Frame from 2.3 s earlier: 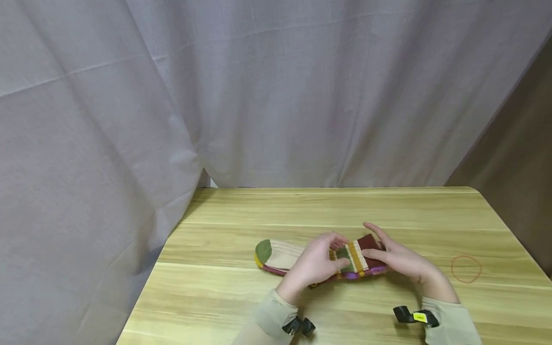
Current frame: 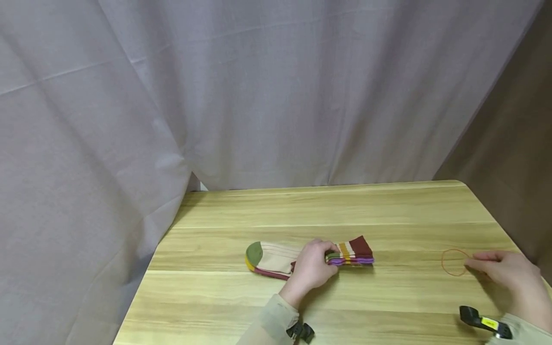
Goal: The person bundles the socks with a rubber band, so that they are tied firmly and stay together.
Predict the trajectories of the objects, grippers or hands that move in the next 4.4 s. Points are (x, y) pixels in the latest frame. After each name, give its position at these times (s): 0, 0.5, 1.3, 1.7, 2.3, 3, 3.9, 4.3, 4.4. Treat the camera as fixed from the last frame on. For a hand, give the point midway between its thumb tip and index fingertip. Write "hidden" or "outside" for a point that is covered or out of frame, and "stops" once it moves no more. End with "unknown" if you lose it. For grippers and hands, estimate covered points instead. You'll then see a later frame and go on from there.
red rubber band: (455, 262) (456, 261) (419, 230) (384, 238) (377, 237) (348, 255) (336, 252) (327, 251) (327, 253)
left hand: (345, 260) (345, 261) (345, 262) (345, 259) (344, 257) (344, 255) (337, 241) (330, 234) (332, 236)

